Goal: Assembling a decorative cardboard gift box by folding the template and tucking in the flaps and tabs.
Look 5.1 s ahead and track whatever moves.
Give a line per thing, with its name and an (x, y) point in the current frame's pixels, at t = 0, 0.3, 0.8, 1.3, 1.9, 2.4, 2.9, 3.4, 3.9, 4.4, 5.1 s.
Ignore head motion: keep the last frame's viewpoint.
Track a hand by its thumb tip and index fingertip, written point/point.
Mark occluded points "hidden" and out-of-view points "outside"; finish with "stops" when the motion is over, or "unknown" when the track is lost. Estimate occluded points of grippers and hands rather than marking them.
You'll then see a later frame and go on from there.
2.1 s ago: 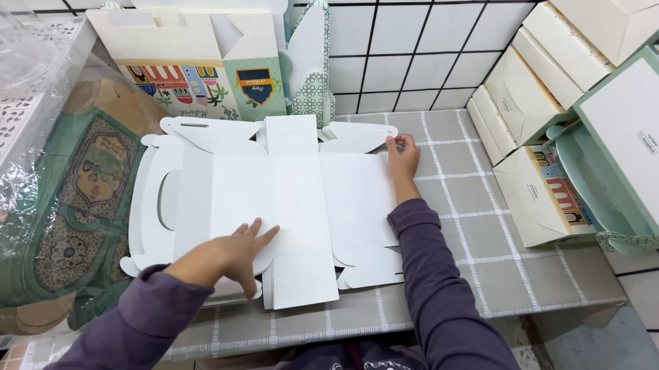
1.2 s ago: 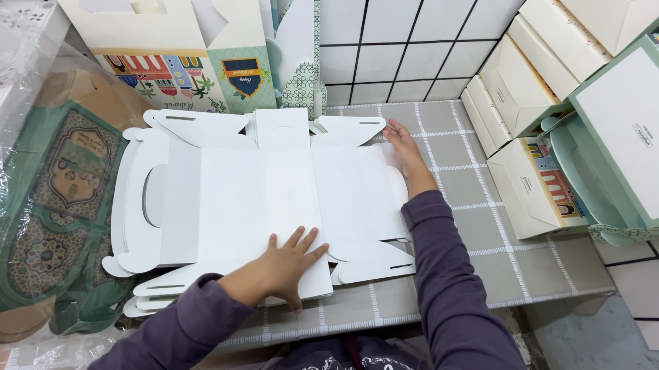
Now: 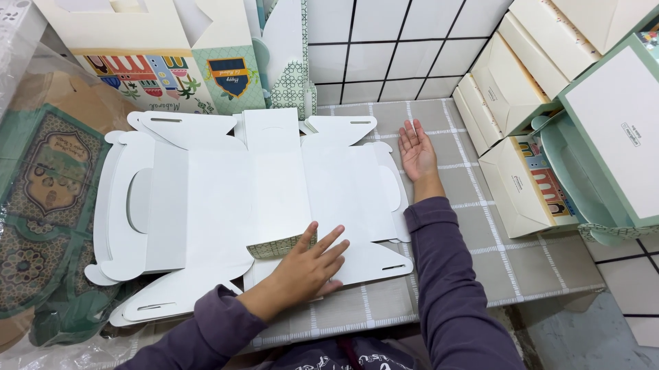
left hand: (342, 282)/(337, 260) (340, 292)/(333, 263) (347, 291)/(341, 265) (348, 253)/(344, 255) (343, 250)/(344, 250) (334, 253)/(334, 254) (270, 232)/(264, 214) (166, 216)/(119, 179) (166, 161)/(147, 141) (148, 165)/(140, 147) (159, 162)/(146, 143)
right hand: (420, 128)/(415, 120) (421, 129)/(415, 120) (421, 131)/(415, 124) (436, 133)/(428, 128) (431, 133)/(421, 128) (402, 152)/(402, 154) (406, 153)/(409, 135) (406, 144)/(403, 128) stops

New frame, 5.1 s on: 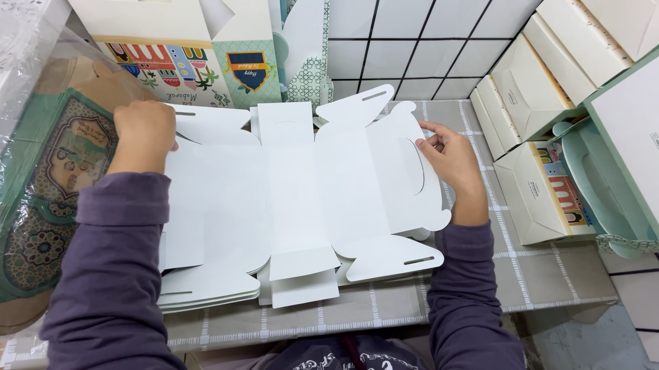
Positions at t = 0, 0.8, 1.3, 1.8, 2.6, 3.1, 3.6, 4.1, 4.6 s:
white and teal cardboard gift box template: (291, 195) (291, 194) (293, 195) (293, 193) (300, 199) (303, 202) (308, 174) (319, 107) (304, 84)
left hand: (174, 147)/(162, 128) (177, 135)/(177, 126) (176, 135)/(172, 132) (173, 128)/(170, 126) (165, 141)/(170, 132) (185, 156)/(171, 110) (184, 105)/(193, 100) (168, 73)/(168, 53) (154, 80)/(136, 58)
right hand: (420, 141)/(419, 126) (420, 143)/(420, 126) (420, 144)/(420, 128) (424, 145)/(425, 126) (427, 153)/(426, 130) (422, 165)/(425, 134) (436, 146)/(441, 115) (451, 119)/(487, 86) (395, 163)/(404, 167)

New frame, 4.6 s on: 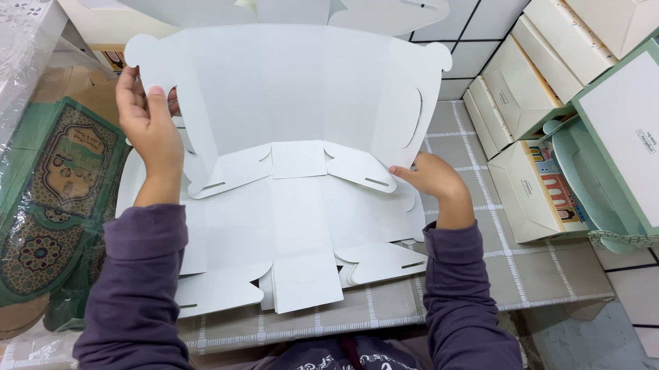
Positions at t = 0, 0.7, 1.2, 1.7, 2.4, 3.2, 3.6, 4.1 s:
white and teal cardboard gift box template: (299, 90) (297, 91) (300, 89) (298, 89) (309, 100) (312, 99) stops
left hand: (151, 91)/(133, 69) (200, 160)/(129, 130) (285, 127)/(247, 95) (316, 161)/(301, 132) (301, 188)/(284, 154) (255, 196)/(231, 151) (208, 180)/(211, 157) (233, 162)/(227, 158)
right hand: (391, 167)/(400, 170) (390, 148)/(410, 137) (397, 133)/(431, 100) (390, 136)/(430, 105) (343, 164)/(348, 177) (323, 185)/(328, 166) (324, 182)/(328, 166) (338, 164)/(335, 160)

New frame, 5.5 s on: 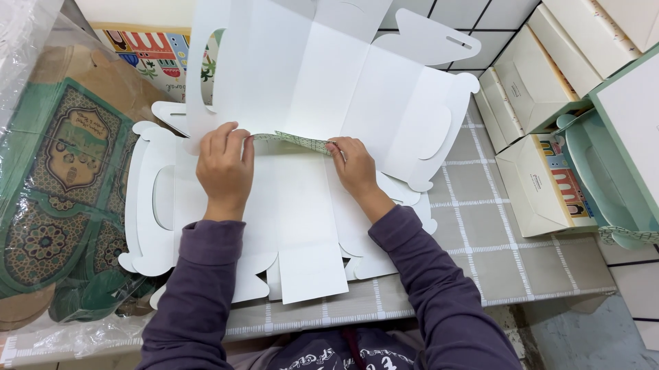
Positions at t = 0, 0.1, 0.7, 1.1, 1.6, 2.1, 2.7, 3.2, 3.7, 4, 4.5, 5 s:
white and teal cardboard gift box template: (325, 87) (326, 88) (327, 89) (327, 89) (328, 89) (330, 90) (330, 93) (328, 94) (330, 95) (322, 93) (321, 97) (282, 96)
left hand: (245, 136)/(244, 136) (242, 137)/(239, 137) (266, 137)/(271, 138) (262, 142)/(268, 144) (262, 144)/(265, 146) (274, 142)/(275, 146) (292, 158)/(297, 160) (308, 174)/(310, 162) (280, 152)/(265, 105) (267, 158)/(264, 121) (225, 177)/(218, 144) (176, 183)/(153, 149)
right hand: (329, 144)/(329, 146) (330, 143)/(330, 146) (334, 138)/(331, 147) (335, 138)/(331, 145) (330, 142)/(324, 132) (327, 146)/(321, 138) (324, 150)/(316, 143) (322, 155)/(315, 149) (342, 153)/(343, 134) (438, 132)/(482, 102) (433, 160)/(442, 153) (416, 161)/(413, 149)

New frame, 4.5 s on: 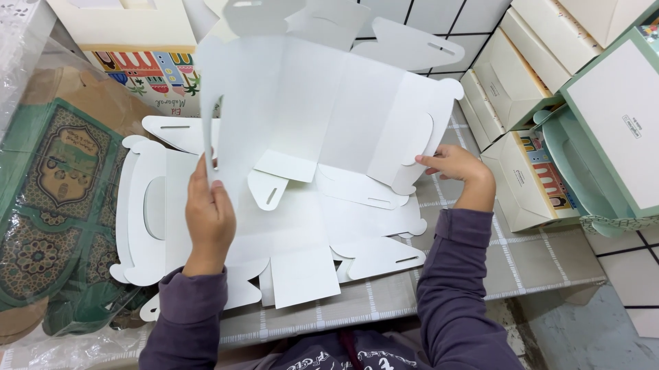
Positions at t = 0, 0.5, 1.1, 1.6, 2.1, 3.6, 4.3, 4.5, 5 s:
white and teal cardboard gift box template: (305, 105) (267, 106) (270, 108) (268, 106) (267, 101) (306, 94) (316, 109) (324, 108) (336, 139)
left hand: (214, 186)/(206, 154) (166, 194)/(143, 162) (196, 176)/(195, 155) (255, 228)/(207, 155) (255, 166)/(204, 127) (284, 166)/(252, 126) (349, 232)/(317, 179) (361, 250)/(337, 183) (365, 245)/(384, 195)
right hand: (417, 161)/(427, 153) (401, 162)/(398, 151) (368, 176)/(375, 157) (370, 143)/(366, 151) (355, 201)/(340, 134) (313, 164)/(334, 121) (422, 155)/(406, 96) (448, 144)/(400, 105) (462, 119)/(419, 105)

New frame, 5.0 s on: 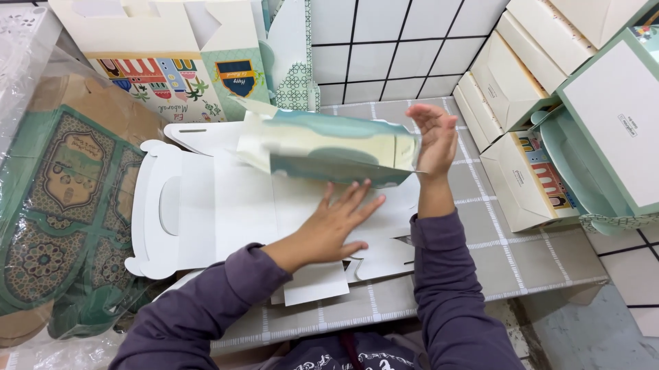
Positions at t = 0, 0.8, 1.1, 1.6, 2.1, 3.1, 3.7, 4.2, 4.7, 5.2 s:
white and teal cardboard gift box template: (335, 142) (348, 124) (348, 123) (355, 123) (355, 119) (367, 125) (362, 116) (376, 122) stops
left hand: (365, 247)/(383, 197) (283, 140)/(238, 120) (275, 144)/(271, 136) (325, 180)/(316, 160) (325, 204)/(321, 155) (292, 176)/(298, 167) (314, 192)/(311, 162) (320, 187)/(324, 167) (318, 177)/(318, 165) (318, 174)/(316, 163)
right hand: (459, 120)/(417, 107) (378, 144)/(396, 113) (373, 135)/(399, 105) (356, 133)/(355, 114) (333, 165)/(341, 155) (339, 153)/(343, 149) (349, 160)/(350, 171) (355, 162)/(362, 174) (359, 218)/(348, 186) (360, 208)/(352, 188)

